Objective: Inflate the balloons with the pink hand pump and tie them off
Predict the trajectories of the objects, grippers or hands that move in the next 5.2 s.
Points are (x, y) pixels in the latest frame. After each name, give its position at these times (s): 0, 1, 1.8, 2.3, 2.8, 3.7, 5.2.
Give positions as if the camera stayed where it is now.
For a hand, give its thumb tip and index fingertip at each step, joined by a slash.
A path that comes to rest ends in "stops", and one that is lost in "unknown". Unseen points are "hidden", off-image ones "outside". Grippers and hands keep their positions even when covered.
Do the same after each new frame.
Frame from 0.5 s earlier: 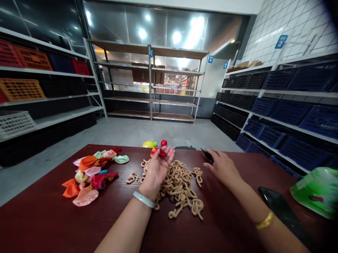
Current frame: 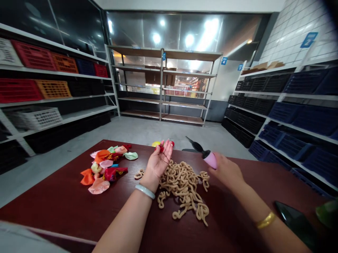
red balloon with gold print: (162, 148) (166, 151) (167, 152) (163, 148) (167, 151) (152, 149) (140, 142)
pink hand pump: (211, 160) (198, 169) (199, 168) (199, 169) (201, 168) (194, 167) (195, 168)
left hand: (159, 146)/(163, 142) (174, 149)/(175, 148) (174, 149)/(177, 146) (170, 147)/(170, 143) (178, 151)/(175, 147) (158, 144)/(161, 147) (156, 144)/(157, 147)
right hand: (210, 167)/(212, 156) (194, 175)/(196, 164) (194, 175)/(195, 163) (194, 176)/(195, 164) (194, 175)/(196, 164) (191, 176)/(194, 166) (195, 176)/(197, 167)

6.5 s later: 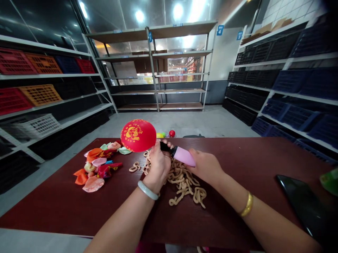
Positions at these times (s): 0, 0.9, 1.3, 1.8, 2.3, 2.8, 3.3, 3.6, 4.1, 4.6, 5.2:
red balloon with gold print: (138, 136) (137, 135) (123, 133) (113, 135) (134, 134) (104, 134) (127, 134) (98, 137) (123, 135) (108, 136) (126, 134)
left hand: (162, 139)/(161, 142) (158, 138)/(159, 141) (149, 134)/(151, 138) (139, 135)/(141, 138) (158, 137)/(159, 140) (134, 133)/(136, 136) (159, 139)/(158, 143) (132, 134)/(134, 137) (156, 138)/(154, 141) (141, 136)/(142, 139) (157, 138)/(157, 141)

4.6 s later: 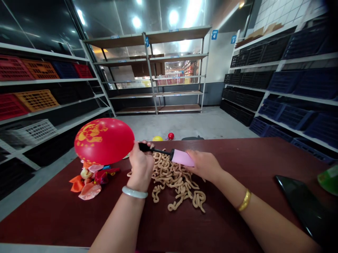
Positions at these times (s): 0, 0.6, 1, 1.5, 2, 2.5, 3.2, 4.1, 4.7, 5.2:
red balloon with gold print: (105, 141) (123, 139) (110, 140) (110, 144) (127, 139) (96, 145) (112, 139) (124, 143) (87, 150) (119, 137)
pink hand pump: (182, 158) (183, 159) (182, 159) (188, 158) (183, 160) (189, 156) (184, 160) stops
left hand: (138, 140)/(140, 143) (154, 142)/(154, 145) (144, 141)/(144, 144) (144, 142)/(144, 146) (155, 144)/(156, 147) (131, 140)/(131, 145) (146, 142)/(147, 145) (158, 145)/(158, 148) (127, 141)/(128, 144) (158, 143)/(157, 146)
right hand: (185, 165)/(186, 154) (186, 166)/(187, 156) (185, 166)/(187, 154) (192, 164)/(191, 153) (187, 166)/(187, 157) (193, 162)/(191, 151) (185, 167)/(186, 155) (188, 167)/(188, 157) (188, 164)/(189, 152) (186, 166)/(188, 153)

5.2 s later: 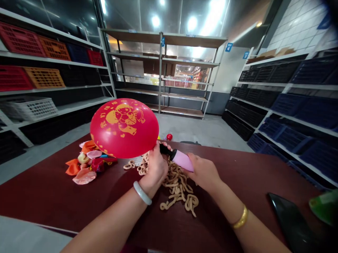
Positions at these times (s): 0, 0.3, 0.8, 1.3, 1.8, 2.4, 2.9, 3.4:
red balloon with gold print: (125, 128) (124, 129) (90, 133) (128, 130) (113, 128) (130, 127) (139, 130) (131, 122)
pink hand pump: (183, 161) (182, 160) (185, 160) (183, 162) (181, 161) (183, 162) (185, 168) (195, 161)
left hand: (161, 140)/(160, 143) (159, 140)/(158, 143) (131, 132)/(132, 135) (160, 141)/(159, 143) (148, 137)/(149, 139) (159, 141)/(159, 144) (168, 144)/(169, 147) (155, 140)/(156, 141)
right hand: (183, 168)/(187, 156) (184, 168)/(183, 149) (188, 167)/(186, 151) (185, 169)/(184, 152) (183, 170)/(182, 152) (182, 171)/(183, 152) (187, 172)/(179, 153) (196, 165)/(192, 152)

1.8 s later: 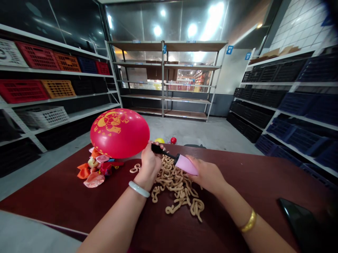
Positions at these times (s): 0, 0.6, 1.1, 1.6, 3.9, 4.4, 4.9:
red balloon with gold print: (120, 134) (136, 132) (144, 134) (136, 128) (210, 136) (186, 126) (131, 123)
pink hand pump: (186, 164) (188, 165) (191, 171) (200, 164) (228, 182) stops
left hand: (153, 141)/(153, 144) (164, 144)/(164, 147) (172, 147)/(173, 150) (160, 144)/(160, 145) (196, 169)/(194, 169) (193, 164)/(190, 164) (149, 136)/(150, 140)
right hand: (188, 174)/(187, 155) (187, 175)/(187, 155) (191, 175)/(183, 156) (200, 168)/(196, 155) unknown

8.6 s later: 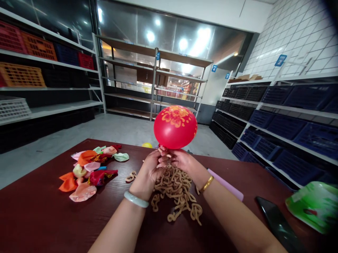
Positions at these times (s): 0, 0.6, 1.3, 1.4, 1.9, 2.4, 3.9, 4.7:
red balloon with gold print: (175, 127) (173, 133) (180, 137) (177, 138) (179, 132) stops
short beige cord: (166, 156) (178, 161) (180, 164) stops
left hand: (166, 152)/(164, 150) (175, 156)/(177, 157) (176, 161)/(177, 164) (177, 161)/(178, 164) (179, 159)/(180, 158) (182, 160)/(184, 162) (181, 160)/(183, 161) (181, 160)/(183, 159)
right hand: (167, 150)/(165, 152) (177, 160)/(175, 161) (182, 160)/(181, 161) (183, 160)/(182, 161) (183, 158)/(182, 159) stops

